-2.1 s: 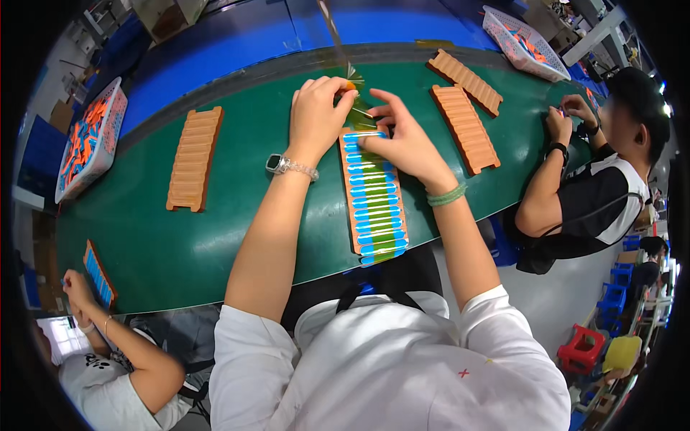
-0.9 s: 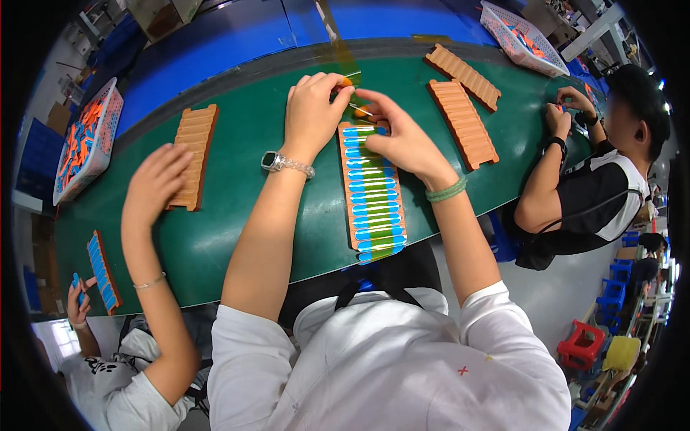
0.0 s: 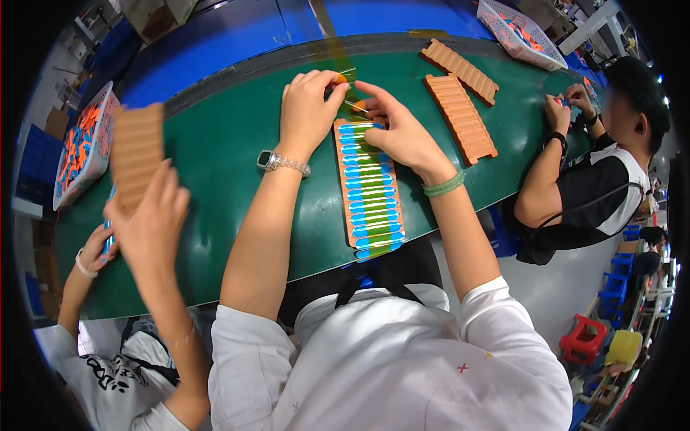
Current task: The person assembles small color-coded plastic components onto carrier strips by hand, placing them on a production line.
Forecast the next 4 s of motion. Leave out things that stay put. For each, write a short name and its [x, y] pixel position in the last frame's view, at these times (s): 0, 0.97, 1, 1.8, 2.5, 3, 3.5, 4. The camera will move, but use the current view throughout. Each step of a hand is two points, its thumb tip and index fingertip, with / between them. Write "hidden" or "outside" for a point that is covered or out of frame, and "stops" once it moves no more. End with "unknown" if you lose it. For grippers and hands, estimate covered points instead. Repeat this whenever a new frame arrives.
yellow tape strip with blue components: [369, 189] [367, 176] [370, 175] [404, 183] [392, 184] stops
orange grooved tray: [368, 185] [368, 185] [368, 185] [327, 210] [151, 268] [145, 261] stops
orange grooved tray: [110, 224] [110, 224] [110, 224] [110, 224] [110, 224] [110, 224] [124, 209] [129, 199]
left hand: [344, 87]/[337, 80] [325, 65]/[326, 62] [333, 70]/[334, 67] [355, 202]/[345, 156] [156, 225]/[120, 215] [159, 221]/[138, 201] [159, 222]/[143, 204] [159, 210]/[125, 190]
right hand: [364, 136]/[359, 89] [372, 111]/[360, 116] [379, 107]/[366, 111] [403, 97]/[393, 120] [393, 100]/[374, 119] [389, 104]/[368, 122] stops

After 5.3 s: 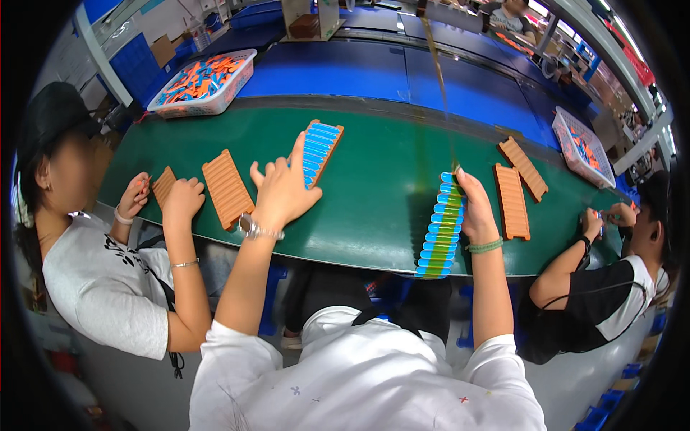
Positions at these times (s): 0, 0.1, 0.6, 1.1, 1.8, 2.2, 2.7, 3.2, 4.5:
yellow tape strip with blue components: [443, 226] [443, 225] [443, 258] [415, 300] [423, 279] [425, 274] [425, 273] [418, 228] [420, 229]
orange grooved tray: [317, 154] [321, 163] [413, 213] stops
left hand: [313, 192]/[299, 137] [318, 204]/[303, 146] [399, 272]/[398, 214] [432, 133]/[424, 139] [399, 116]/[395, 117] [402, 117]/[398, 118] [404, 118]/[400, 118] [405, 116]/[402, 116] [415, 131]/[412, 132]
right hand: [459, 169]/[444, 177] [458, 168]/[443, 178] [450, 239]/[438, 242] [419, 283]/[405, 286] [421, 266]/[424, 256] [426, 263]/[426, 255] [426, 264]/[426, 255] [422, 278]/[428, 254] [414, 180]/[416, 180]

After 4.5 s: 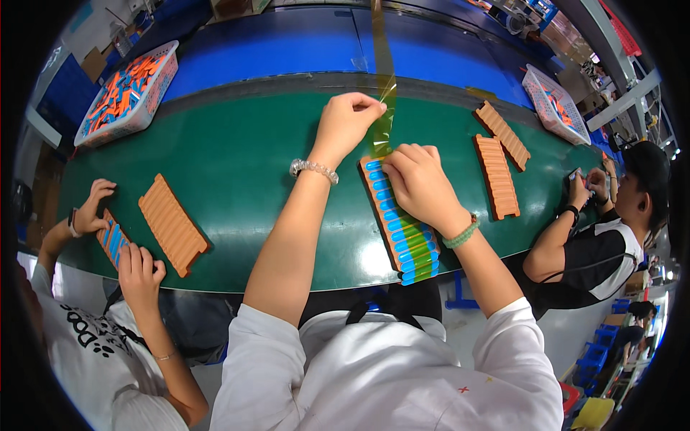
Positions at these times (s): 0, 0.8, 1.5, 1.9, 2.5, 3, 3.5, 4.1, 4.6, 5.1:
yellow tape strip with blue components: [404, 224] [411, 217] [442, 247] [444, 241] [439, 220] [400, 227] stops
orange grooved tray: [398, 213] [398, 213] [384, 193] [280, 157] [209, 175] stops
orange grooved tray: [497, 177] [497, 177] [497, 177] [497, 177] [497, 177] [497, 177] [497, 177] [497, 177] [521, 177] [534, 178]
orange grooved tray: hidden hidden hidden hidden hidden [536, 129] [536, 129] [536, 129] [536, 129] [520, 121]
left hand: [383, 108]/[378, 109] [393, 87]/[395, 85] [396, 196]/[391, 143] [283, 133]/[266, 101] [242, 110]/[239, 88] [402, 124]/[391, 121] [405, 118]/[402, 119] [421, 159]/[405, 123] [422, 163]/[403, 121] [423, 164]/[398, 123]
right hand: [390, 170]/[392, 169] [409, 150]/[394, 155] [476, 149]/[468, 161] [470, 150]/[463, 163] [449, 152]/[439, 161] [399, 167]/[388, 173] [405, 162]/[392, 172] [439, 137]/[406, 171] [514, 188]/[512, 170] [522, 129]/[526, 107]

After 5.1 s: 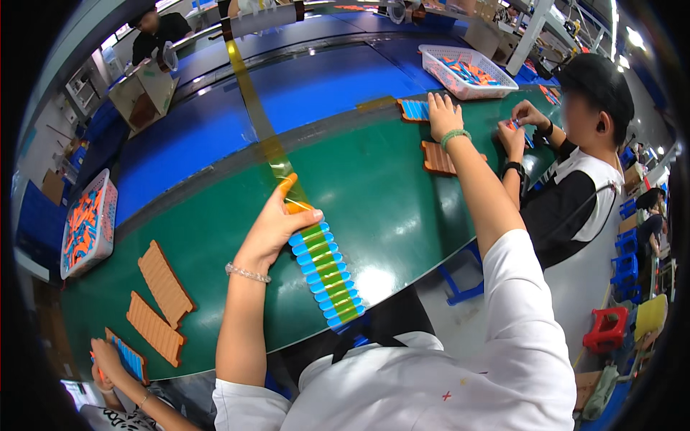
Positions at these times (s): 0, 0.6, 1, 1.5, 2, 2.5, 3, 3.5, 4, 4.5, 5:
yellow tape strip with blue components: [327, 272] [329, 273] [323, 269] [316, 267] [367, 296] [396, 331] [398, 341] [396, 333] [397, 318] [395, 306] [391, 302]
orange grooved tray: [427, 111] [390, 127] [337, 188] [333, 242] [328, 221] [362, 253] stops
left hand: [320, 213]/[295, 180] [327, 218]/[296, 176] [295, 182]/[296, 165] [279, 170]/[295, 160] [283, 177]/[282, 171] [332, 208]/[325, 185] [344, 248]/[334, 187] [313, 196]/[315, 172] [305, 160]/[306, 157] [303, 157]/[300, 154] [302, 157]/[300, 154]
right hand: [436, 116]/[431, 93] [397, 142]/[380, 116] [322, 208]/[318, 162] [292, 203]/[297, 216] [368, 282]/[358, 282] [395, 324]/[394, 328] [397, 333]/[396, 336] [396, 326]/[395, 332] [393, 311]/[396, 297] [393, 298]/[388, 288] [391, 297]/[385, 287]

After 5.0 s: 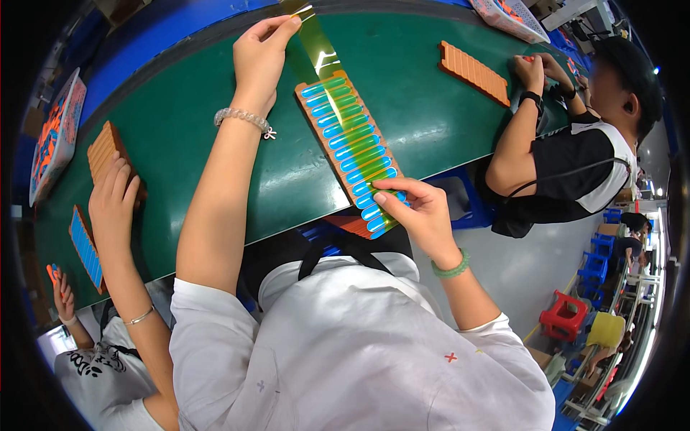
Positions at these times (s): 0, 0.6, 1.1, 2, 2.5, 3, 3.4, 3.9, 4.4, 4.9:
yellow tape strip with blue components: [377, 205] [352, 148] [346, 143] [356, 144] [336, 127] [301, 136] [306, 135] [295, 137] [327, 160] [351, 189]
orange grooved tray: [349, 138] [349, 138] [349, 138] [349, 138] [337, 125] [347, 106] [407, 35] [407, 24] stops
left hand: [296, 18]/[294, 19] [304, 21]/[302, 19] [307, 20]/[305, 19] [325, 46]/[322, 45] [287, 3]/[288, 2] [250, 1]/[253, 2] outside [227, 8]/[244, 11] [249, 23]/[260, 35] [137, 245]/[100, 252]
right hand: [378, 198]/[373, 185] [386, 213]/[386, 186] [374, 167]/[376, 163] [338, 82]/[338, 80] [359, 84]/[351, 65] [331, 102]/[316, 69] [396, 21]/[415, 15] [285, 66]/[278, 74] [329, 70]/[323, 86] [352, 170]/[346, 173]

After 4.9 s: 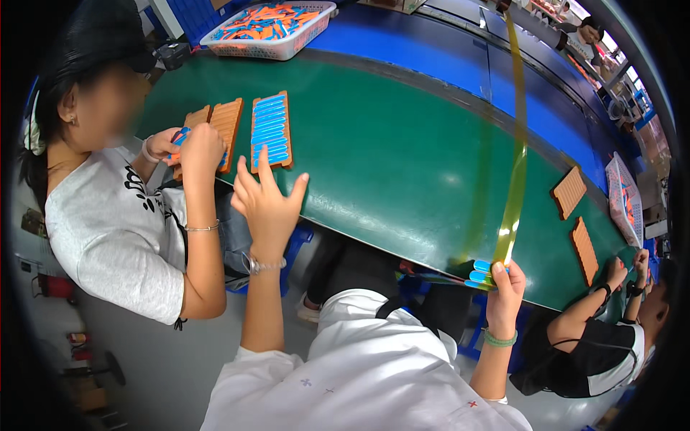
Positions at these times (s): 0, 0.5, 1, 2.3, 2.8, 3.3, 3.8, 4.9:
yellow tape strip with blue components: [485, 275] [482, 273] [481, 273] [495, 277] [494, 276] [494, 275] [493, 275] [451, 309]
orange grooved tray: [271, 131] [270, 131] [271, 131] [467, 222] [471, 221] [465, 220] stops
left hand: [302, 179]/[267, 151] [300, 162]/[264, 136] [300, 159]/[257, 133] [447, 277]/[454, 247] [453, 264]/[457, 228] [477, 211]/[469, 188] [474, 197]/[464, 174] [509, 149]/[501, 151]
right hand: [495, 263]/[489, 263] [496, 263]/[488, 265] [496, 263]/[488, 261] [510, 266]/[500, 261] [509, 265]/[499, 259] [511, 263]/[499, 258] [509, 262]/[497, 259] [456, 302]/[462, 294]

